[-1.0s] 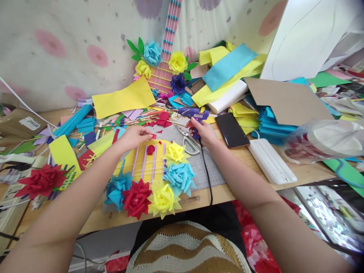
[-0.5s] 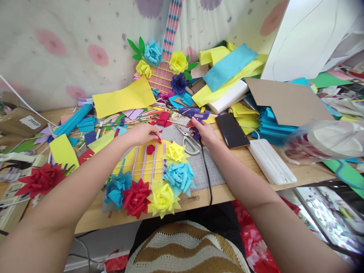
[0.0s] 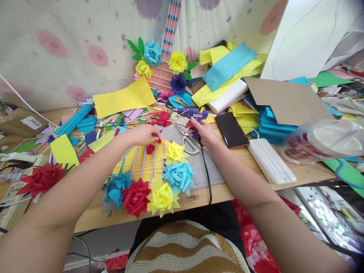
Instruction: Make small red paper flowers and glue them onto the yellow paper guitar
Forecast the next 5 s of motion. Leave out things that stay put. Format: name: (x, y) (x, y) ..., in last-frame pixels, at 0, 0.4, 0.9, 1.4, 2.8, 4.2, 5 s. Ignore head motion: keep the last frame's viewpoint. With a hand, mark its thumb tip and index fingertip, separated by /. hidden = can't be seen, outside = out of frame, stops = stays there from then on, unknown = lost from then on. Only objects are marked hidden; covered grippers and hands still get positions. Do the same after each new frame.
purple hot glue gun: (194, 114) (194, 114) (194, 114) (194, 115) (194, 115) (193, 115) (181, 122)
small red paper petal: (159, 140) (158, 139) (159, 140) (159, 140) (159, 140) (155, 129) (155, 129)
left hand: (156, 139)/(159, 140) (155, 141)/(160, 141) (155, 141)/(163, 141) (155, 140)/(166, 139) (156, 145)/(167, 136) (143, 140)/(141, 139) (144, 147)/(139, 148)
right hand: (191, 118)/(189, 124) (190, 117)/(190, 125) (190, 118)/(190, 124) (190, 118)/(191, 124) (190, 118)/(190, 125) (188, 121)/(189, 124) (174, 138)/(179, 131)

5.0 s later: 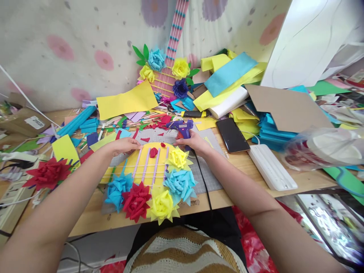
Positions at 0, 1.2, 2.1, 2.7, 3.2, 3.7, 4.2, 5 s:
purple hot glue gun: (183, 126) (195, 117) (190, 122) stops
yellow paper guitar with flowers: (148, 170) (147, 155) stops
left hand: (146, 150)/(141, 151) (146, 133)/(147, 128) (152, 130)/(156, 126) (153, 129)/(157, 127) (153, 129)/(157, 126) (153, 128)/(157, 126) (153, 128)/(158, 130) (149, 130)/(152, 129)
right hand: (175, 141)/(180, 135) (191, 126)/(196, 126) (172, 129)/(164, 123) (167, 129)/(162, 127) (167, 128)/(162, 128) (167, 128)/(161, 129) (167, 128)/(162, 129) (170, 124)/(165, 124)

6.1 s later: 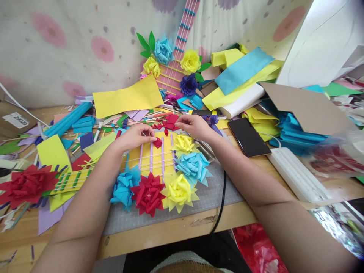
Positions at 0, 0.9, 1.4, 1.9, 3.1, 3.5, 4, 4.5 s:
left hand: (158, 139)/(154, 139) (159, 140)/(152, 135) (157, 139)/(153, 134) (156, 145)/(154, 134) (155, 142)/(154, 130) (156, 141)/(153, 130) (156, 143)/(154, 131) (152, 144)/(151, 135)
right hand: (175, 124)/(176, 127) (167, 133)/(168, 134) (156, 144)/(159, 140) (158, 142)/(160, 139) (160, 139)/(162, 142) (157, 144)/(160, 143) (155, 139)/(163, 143) (155, 140)/(159, 141)

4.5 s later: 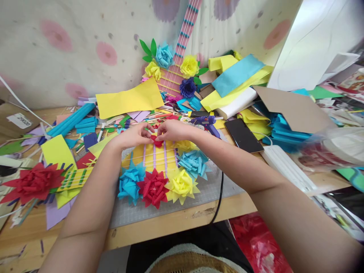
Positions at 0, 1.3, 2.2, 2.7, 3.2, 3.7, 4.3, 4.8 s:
purple hot glue gun: (205, 121) (204, 122) (188, 128) stops
small red paper petal: (154, 137) (158, 136) (163, 135) stops
left hand: (156, 143)/(154, 134) (160, 137)/(155, 135) (166, 136)/(160, 136) stops
right hand: (158, 139)/(161, 140) (201, 133)/(207, 131) (188, 137)/(184, 130) (187, 138)/(183, 132) stops

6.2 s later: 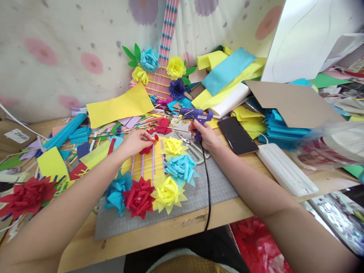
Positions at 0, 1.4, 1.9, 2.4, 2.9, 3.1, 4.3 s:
purple hot glue gun: (197, 116) (198, 115) (198, 115) (198, 115) (197, 117) (193, 119) (188, 124)
left hand: (156, 144)/(151, 141) (154, 142)/(154, 137) (155, 141)/(151, 132) (156, 141)/(152, 132) (158, 141)/(152, 132) (152, 137)/(146, 130) (152, 140)/(148, 139)
right hand: (194, 120)/(193, 127) (195, 120)/(194, 126) (195, 120)/(193, 126) (195, 121)/(194, 127) (193, 121)/(192, 128) (187, 125)/(189, 131) (181, 131)/(185, 132)

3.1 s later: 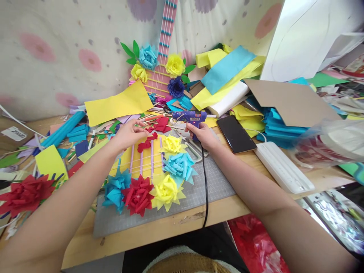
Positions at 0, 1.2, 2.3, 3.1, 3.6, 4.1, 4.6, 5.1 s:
purple hot glue gun: (192, 118) (187, 122) (187, 122) (188, 122) (187, 129) (193, 123) stops
small red paper petal: (140, 148) (140, 148) (138, 148) (135, 147) (148, 141) (154, 134) (155, 136) (162, 134)
left hand: (151, 135)/(145, 128) (151, 138)/(147, 137) (139, 150)/(140, 148) (140, 146)/(134, 142) (151, 144)/(148, 134) (157, 134)/(156, 134) (159, 143)/(157, 137) (163, 138)/(164, 136)
right hand: (186, 123)/(188, 129) (180, 129)/(184, 131) (180, 130)/(185, 132) (181, 129)/(185, 132) (183, 139)/(182, 133) (188, 131)/(190, 132) (187, 137)/(184, 131) (190, 135)/(186, 129)

